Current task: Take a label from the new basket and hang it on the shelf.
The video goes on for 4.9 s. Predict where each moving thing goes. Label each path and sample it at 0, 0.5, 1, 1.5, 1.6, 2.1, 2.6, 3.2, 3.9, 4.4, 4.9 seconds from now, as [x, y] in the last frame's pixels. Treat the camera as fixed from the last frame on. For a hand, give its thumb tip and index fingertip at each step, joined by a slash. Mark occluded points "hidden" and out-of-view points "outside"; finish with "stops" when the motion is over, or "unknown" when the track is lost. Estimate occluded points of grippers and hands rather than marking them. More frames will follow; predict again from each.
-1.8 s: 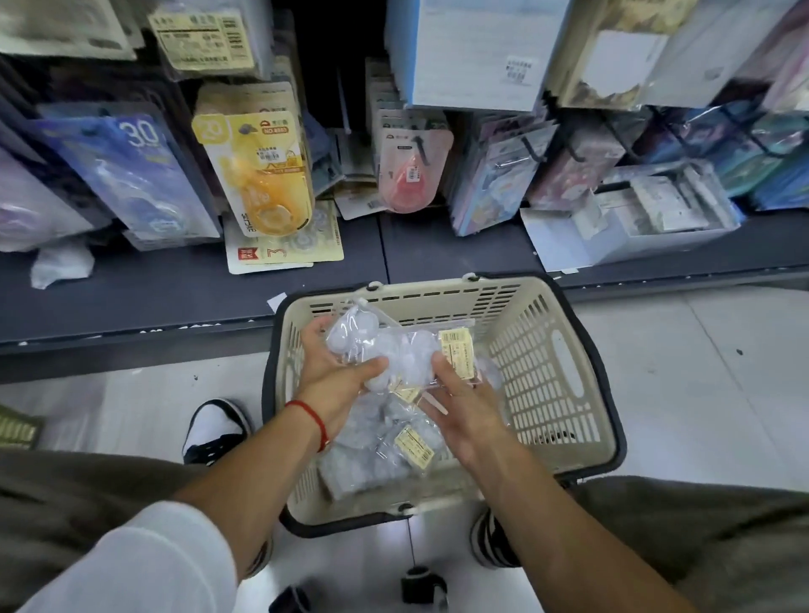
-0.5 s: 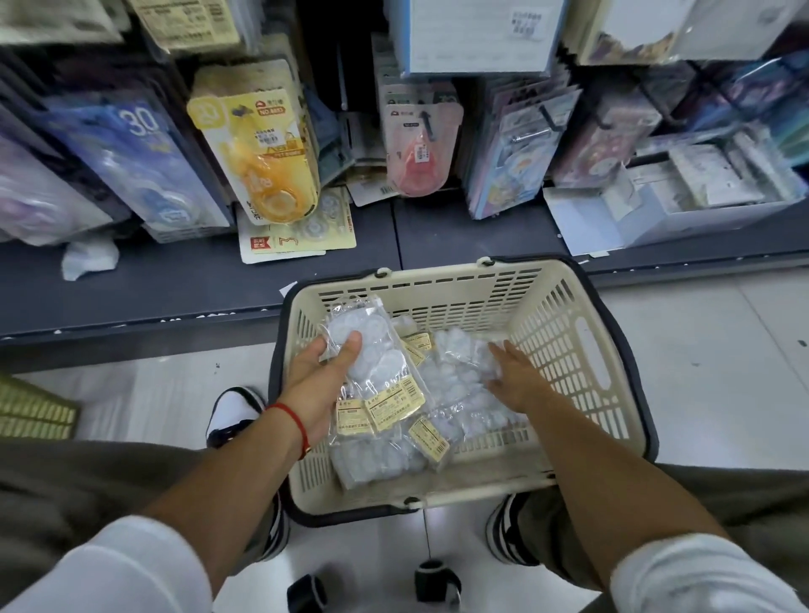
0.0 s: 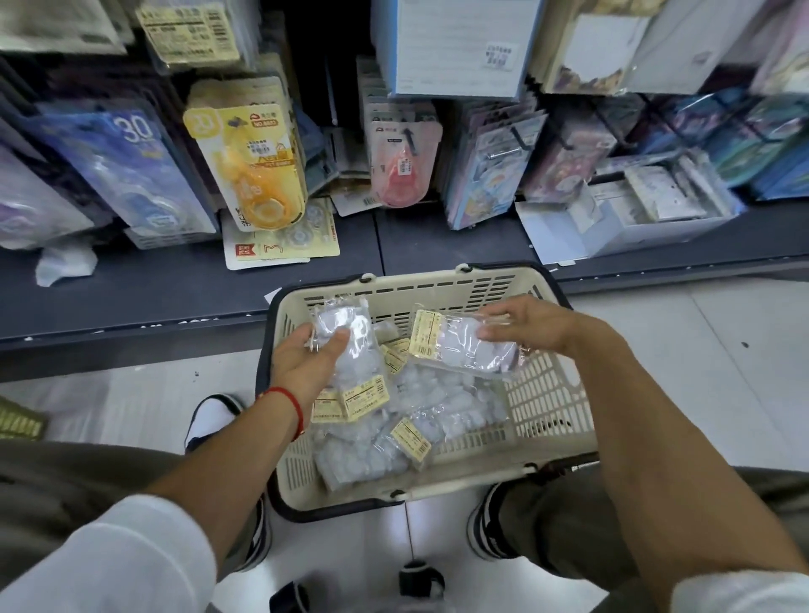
clear correction tape pack with yellow label: [326, 386] hidden hidden hidden hidden hidden hidden hidden hidden hidden outside
clear correction tape pack with yellow label: [353, 359] hidden hidden hidden hidden hidden hidden hidden outside outside outside
clear correction tape pack with yellow label: [464, 344] [373, 360] [354, 363] [339, 278] [343, 264] [268, 150] outside outside outside outside outside
clear correction tape pack with yellow label: hidden hidden [444, 368] [456, 204] [414, 194] [285, 59] outside outside hidden hidden hidden
left hand: [349, 324]/[333, 323] [385, 368]/[360, 342] [359, 369]/[347, 346] [352, 279]/[320, 252] [350, 249]/[311, 232] [277, 64]/[197, 10] outside outside outside outside outside
right hand: [473, 330]/[468, 316] [389, 304]/[403, 290] [448, 336]/[454, 339] [489, 230]/[491, 192] [452, 229]/[455, 199] outside/[344, 33] outside outside outside outside outside

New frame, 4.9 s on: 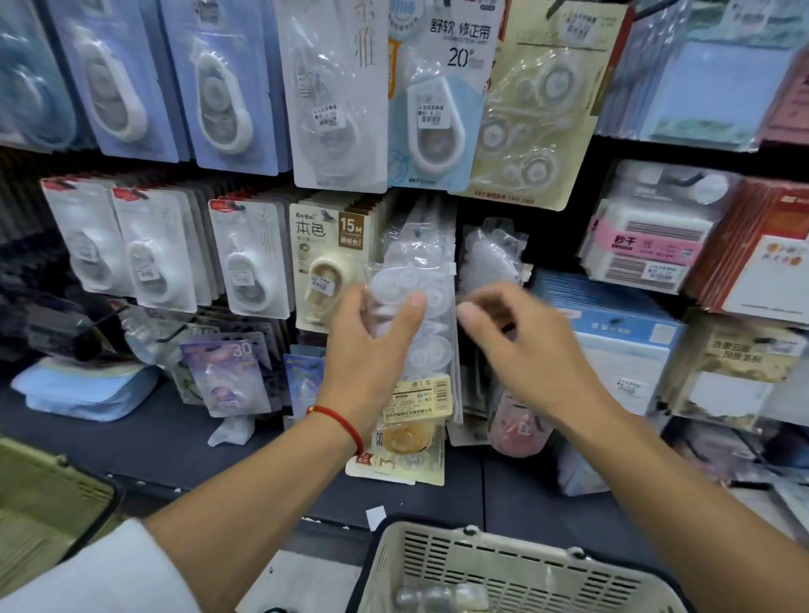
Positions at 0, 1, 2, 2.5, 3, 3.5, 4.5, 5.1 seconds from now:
clear correction tape pack with yellow label: [407, 339] [408, 332] [499, 320] [489, 275] [484, 268] stops
clear correction tape pack with yellow label: [416, 339] [500, 321] hidden hidden hidden hidden hidden hidden
clear correction tape pack with yellow label: hidden hidden hidden hidden hidden outside [423, 594] [394, 585]
left hand: [419, 293]/[404, 293] [401, 314]/[400, 283] [459, 344]/[460, 299] [415, 379]/[440, 311] [409, 402]/[433, 338] outside outside/[414, 592] [389, 591]/[398, 573]
right hand: [463, 309]/[466, 310] [516, 296]/[529, 297] [524, 288]/[518, 306] [469, 343]/[470, 283] [478, 352]/[471, 331] outside outside outside

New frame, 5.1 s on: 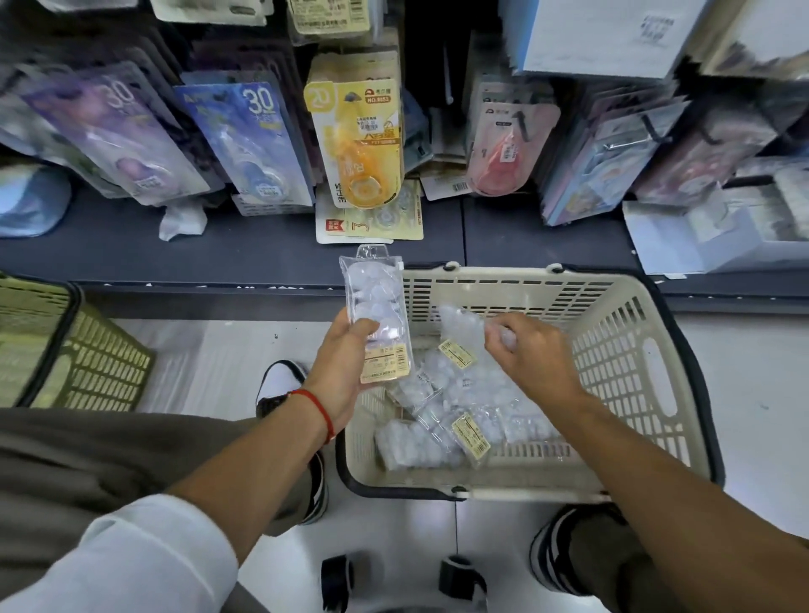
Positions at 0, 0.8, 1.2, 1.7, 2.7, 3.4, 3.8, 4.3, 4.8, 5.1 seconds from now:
clear correction tape pack with yellow label: [474, 335] [369, 311] [376, 305] hidden hidden hidden hidden hidden outside outside
clear correction tape pack with yellow label: hidden hidden [482, 348] [380, 313] [344, 199] outside outside outside outside outside
clear correction tape pack with yellow label: hidden hidden hidden [464, 368] [503, 123] outside outside outside hidden hidden
left hand: [373, 321]/[380, 307] [372, 322]/[368, 294] [377, 313]/[368, 285] [393, 321]/[361, 283] [362, 201]/[303, 143] outside outside outside outside outside
right hand: [498, 322]/[499, 321] [450, 373]/[425, 337] [490, 346]/[494, 336] [452, 376]/[443, 379] [595, 125]/[600, 93] outside outside outside outside outside

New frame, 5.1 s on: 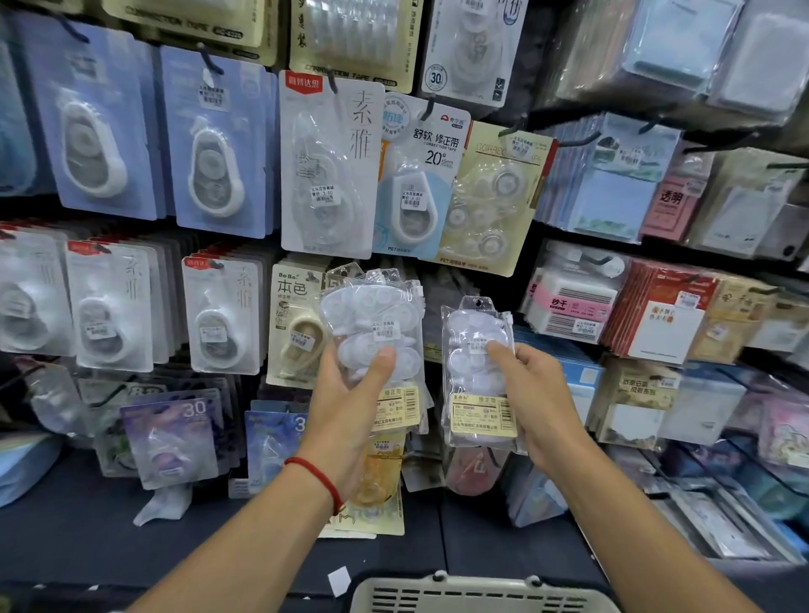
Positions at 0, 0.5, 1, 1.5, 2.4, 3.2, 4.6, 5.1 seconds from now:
clear correction tape pack with yellow label: hidden [376, 343] [395, 358] [398, 354] [467, 379] [469, 375] [485, 369] [485, 369]
clear correction tape pack with yellow label: [386, 354] [419, 361] [475, 365] [474, 369] hidden hidden hidden hidden
left hand: [395, 347]/[378, 323] [436, 364]/[399, 334] [408, 389]/[411, 354] [408, 389]/[396, 346] [443, 414]/[436, 365] [441, 407]/[436, 362] outside/[433, 581] outside
right hand: [486, 338]/[476, 362] [442, 356]/[441, 362] [484, 348]/[473, 355] [486, 354]/[488, 346] [482, 348]/[472, 367] [486, 346]/[480, 358] outside outside

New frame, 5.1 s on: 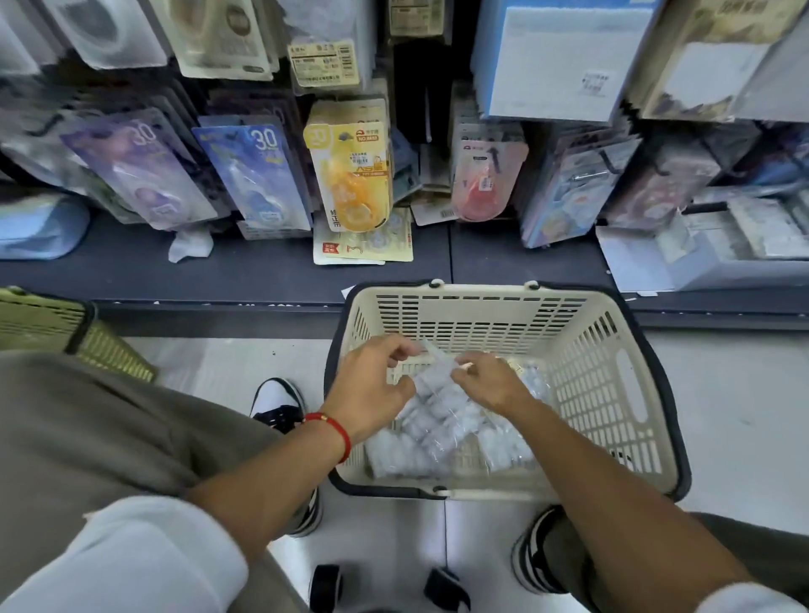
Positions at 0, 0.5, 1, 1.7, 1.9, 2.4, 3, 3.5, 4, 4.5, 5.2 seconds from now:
clear correction tape pack with yellow label: [436, 373] [417, 339] [392, 328] [354, 313] [348, 312] [334, 305] [386, 337] [388, 336] [397, 340] hidden hidden
clear correction tape pack with yellow label: hidden hidden [490, 384] [406, 340] [398, 339] [387, 335] [422, 367] [410, 361] [415, 344] hidden hidden
clear correction tape pack with yellow label: hidden hidden hidden hidden hidden hidden [505, 384] [507, 391] [458, 372] [411, 374] [391, 337]
clear correction tape pack with yellow label: hidden hidden hidden [509, 436] [509, 436] [509, 436] [509, 436] [509, 436] [509, 436] [512, 447] [487, 343]
left hand: [408, 378]/[422, 350] [410, 349]/[366, 296] [398, 363]/[401, 349] [406, 346]/[395, 316] [395, 351]/[382, 319] [382, 340]/[359, 309] [420, 374]/[411, 340] [403, 359]/[393, 335] [402, 346]/[403, 334] [413, 379]/[392, 342] [395, 346]/[376, 315]
right hand: [457, 370]/[452, 369] [466, 333]/[448, 331] [484, 398]/[511, 371] [411, 350]/[409, 340] [479, 365]/[485, 364] [420, 362]/[414, 345] [427, 332]/[423, 301] [512, 424]/[532, 382] [475, 356]/[467, 337] [520, 443]/[506, 422] [502, 328]/[477, 320]

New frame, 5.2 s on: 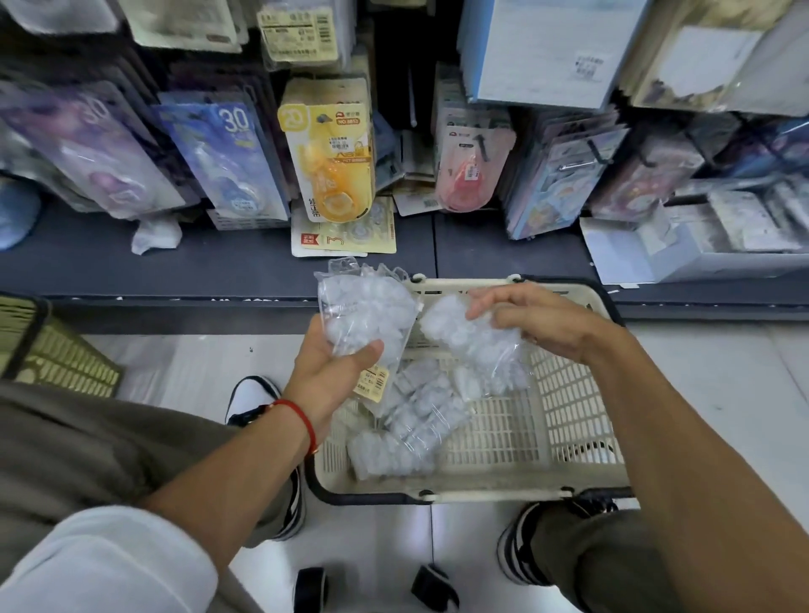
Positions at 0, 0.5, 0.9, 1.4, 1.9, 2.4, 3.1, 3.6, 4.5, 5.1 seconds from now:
clear correction tape pack with yellow label: [375, 335] [339, 183] outside outside outside outside hidden hidden hidden hidden
clear correction tape pack with yellow label: [474, 339] [431, 179] outside outside hidden hidden hidden hidden hidden hidden
left hand: [380, 344]/[360, 312] [351, 192]/[305, 148] outside outside outside outside outside outside [358, 59]/outside [331, 85]/outside
right hand: [490, 324]/[464, 316] [438, 110]/[449, 162] outside outside outside outside outside outside outside [405, 10]/outside

